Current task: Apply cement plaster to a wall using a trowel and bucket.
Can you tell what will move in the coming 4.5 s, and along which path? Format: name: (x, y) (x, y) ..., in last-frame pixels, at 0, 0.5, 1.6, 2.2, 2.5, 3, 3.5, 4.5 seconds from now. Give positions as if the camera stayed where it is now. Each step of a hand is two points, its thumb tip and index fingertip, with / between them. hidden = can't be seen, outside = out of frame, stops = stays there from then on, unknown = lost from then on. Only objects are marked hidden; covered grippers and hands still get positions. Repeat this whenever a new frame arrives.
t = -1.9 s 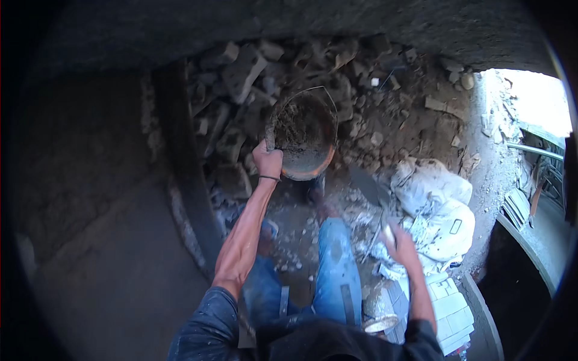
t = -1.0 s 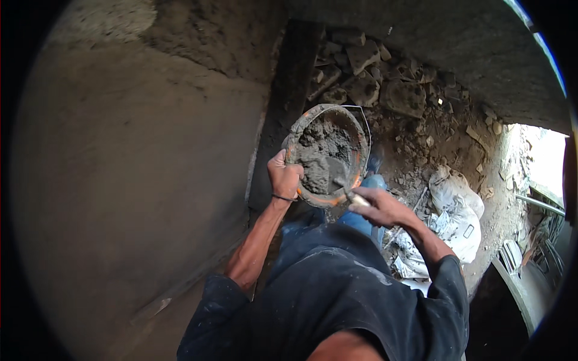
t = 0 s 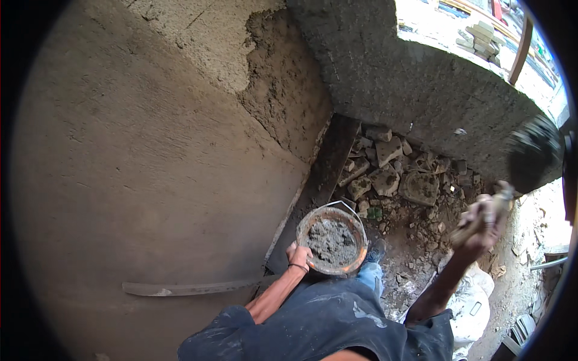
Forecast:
orange mortar bucket: (331, 240) (287, 247) (322, 246) (301, 251) (290, 259) (261, 262) (274, 242) (281, 236)
steel trowel with wooden handle: (513, 182) (218, 108) (320, 268) (434, 220) (506, 259) (138, 97) (308, 248) (336, 242)
left hand: (308, 249)/(307, 234) (275, 255)/(273, 248) (295, 240)/(302, 231) (276, 256)/(276, 248) (267, 263)/(268, 255) (249, 259)/(248, 255) (252, 234)/(252, 232) (254, 234)/(256, 226)
right hand: (490, 201)/(505, 182) (223, 142)/(224, 125) (330, 279)/(328, 279) (421, 249)/(427, 229) (477, 234)/(489, 232) (134, 138)/(134, 114) (319, 268)/(323, 261) (326, 274)/(335, 258)

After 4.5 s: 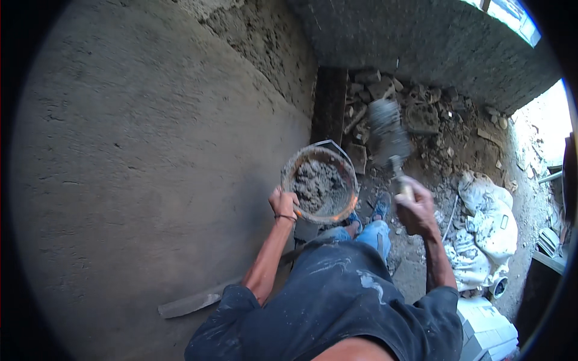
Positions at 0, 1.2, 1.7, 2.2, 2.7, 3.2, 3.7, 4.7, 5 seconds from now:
orange mortar bucket: (320, 185) (316, 206) (316, 178) (324, 178) (319, 177) (328, 181) (327, 179) (319, 207) (301, 208)
steel trowel with wooden handle: (395, 158) (329, 134) (336, 196) (336, 186) (348, 193) (354, 203) (327, 205) (387, 53) (195, 1)
left hand: (290, 194)/(289, 183) (289, 208)/(290, 208) (289, 178)/(282, 178) (296, 175)/(283, 170) (293, 174)/(283, 171) (304, 173)/(292, 168) (299, 180)/(287, 177) (297, 211)/(293, 210) (287, 209)/(283, 207)
right hand: (398, 194)/(397, 177) (333, 163)/(338, 147) (355, 206)/(355, 205) (352, 210)/(351, 204) (361, 200)/(367, 207) (371, 213)/(376, 211) (344, 219)/(339, 217) (352, 79)/(352, 81) (175, 58)/(186, 21)

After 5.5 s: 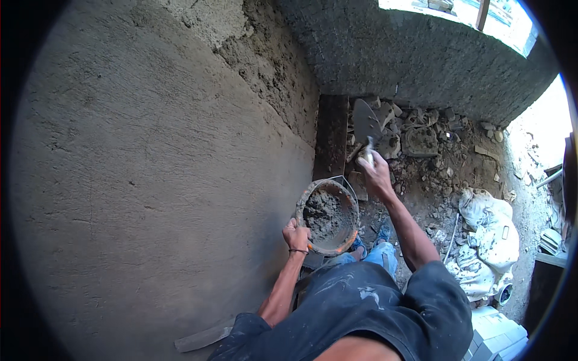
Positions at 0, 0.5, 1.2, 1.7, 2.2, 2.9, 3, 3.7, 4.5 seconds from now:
orange mortar bucket: (327, 217) (334, 255) (319, 229) (333, 242) (326, 245) (336, 198) (334, 200) (340, 210) (333, 214)
steel trowel with wooden handle: (368, 135) (295, 73) (277, 113) (473, 137) (264, 144) (344, 229) (340, 232) (345, 231) (367, 210)
left hand: (305, 230)/(300, 227) (314, 266)/(309, 264) (297, 240)/(293, 238) (311, 252)/(307, 246) (302, 247)/(300, 247) (307, 194)/(303, 194) (306, 194)/(302, 194) (309, 208)/(298, 204) (305, 212)/(294, 210)
right hand: (361, 157)/(365, 151) (290, 87)/(294, 85) (291, 117)/(283, 118) (442, 131)/(451, 130) (270, 195)/(272, 167) (375, 228)/(373, 220) (370, 237)/(366, 229) (362, 235)/(362, 233) (388, 231)/(386, 218)

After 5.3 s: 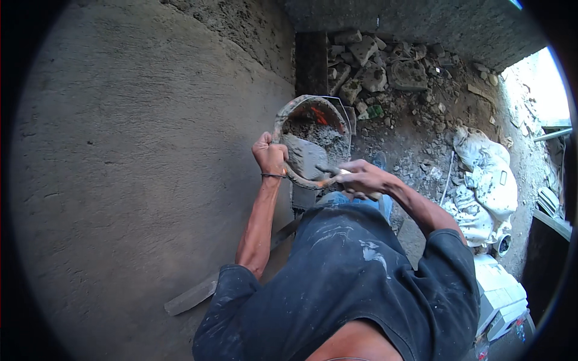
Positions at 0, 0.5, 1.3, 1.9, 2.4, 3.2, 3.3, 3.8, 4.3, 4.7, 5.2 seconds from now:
orange mortar bucket: (312, 142) (308, 159) (303, 165) (302, 141) (312, 149) (300, 141) (302, 147) (303, 178) (302, 158) (299, 127) (312, 140)
steel trowel with wooden handle: (320, 167) (509, 77) (268, 101) (315, 170) (320, 171) (367, 95) (415, 66) (462, 23) (291, 83) (340, 117) (320, 166)
left hand: (280, 149)/(267, 147) (286, 167)/(283, 165) (276, 174)/(277, 175) (277, 139)/(269, 140) (288, 145)/(274, 141) (264, 152)/(269, 154) (269, 154)/(274, 155) (278, 189)/(276, 187) (273, 165)/(274, 167) (271, 134)/(263, 135) (279, 134)/(267, 135)
right hand: (339, 176)/(333, 178) (497, 105)/(497, 88) (302, 137)/(291, 110) (340, 178)/(339, 172) (340, 184)/(340, 180) (384, 123)/(377, 109) (420, 103)/(414, 86) (401, 9)/(403, 15) (319, 122)/(311, 96) (368, 134)/(366, 127) (339, 181)/(336, 177)

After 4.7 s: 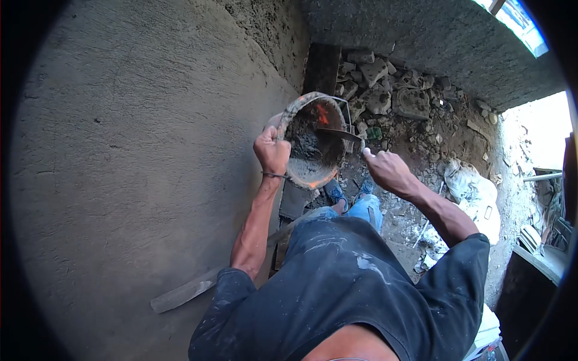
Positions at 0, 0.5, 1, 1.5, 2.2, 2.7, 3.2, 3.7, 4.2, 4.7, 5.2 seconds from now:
orange mortar bucket: (310, 140) (321, 154) (308, 144) (307, 177) (300, 164) (316, 146) (316, 149) (305, 164) (299, 166) (309, 149) (317, 104)
steel trowel with wooden handle: (350, 137) (325, 181) (333, 172) (534, 111) (344, 92) (334, 169) (326, 174) (480, 112) (482, 60) (317, 83) (354, 70)
left hand: (282, 142)/(274, 142) (289, 144)/(279, 142) (272, 148)/(267, 150) (278, 177)/(281, 181) (270, 166)/(271, 169) (289, 135)/(283, 137) (279, 144)/(273, 146) (276, 165)/(277, 166) (280, 179)/(274, 177) (282, 159)/(279, 162) (283, 112)/(273, 111)
right hand: (374, 157)/(373, 151) (341, 198)/(339, 193) (359, 184)/(349, 182) (514, 98)/(518, 98) (358, 128)/(356, 107) (355, 185)/(355, 181) (346, 191)/(338, 185) (477, 133)/(476, 120) (447, 47)/(450, 49) (340, 116)/(334, 89) (380, 97)/(377, 85)

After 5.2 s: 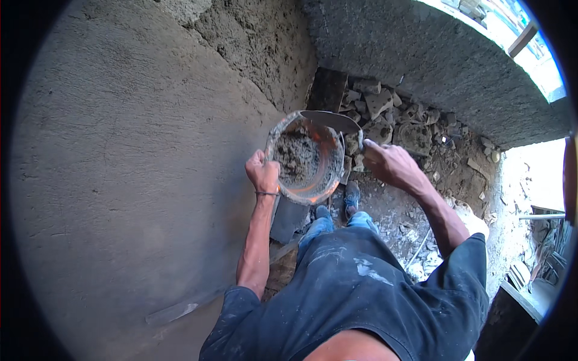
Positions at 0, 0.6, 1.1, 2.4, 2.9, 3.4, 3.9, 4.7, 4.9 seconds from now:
orange mortar bucket: (305, 158) (320, 154) (310, 160) (319, 157) (300, 163) (291, 203) (290, 181) (305, 181) (291, 170)
steel trowel with wooden handle: (347, 127) (332, 171) (329, 143) (317, 178) (433, 121) (377, 32) (349, 137) (308, 200) (307, 195)
left hand: (271, 163)/(261, 163) (284, 145)/(280, 146) (273, 149)/(267, 147) (288, 151)/(280, 149) (269, 169)/(269, 172) (263, 207)/(263, 216) (258, 183)/(256, 188) (279, 172)/(269, 171) (260, 178)/(248, 177)
right hand: (369, 160)/(369, 146) (360, 186)/(353, 176) (348, 167)/(341, 153) (331, 188)/(327, 193) (447, 145)/(437, 133) (353, 48)/(357, 44) (368, 164)/(366, 148) (327, 219)/(319, 210) (333, 209)/(327, 205)

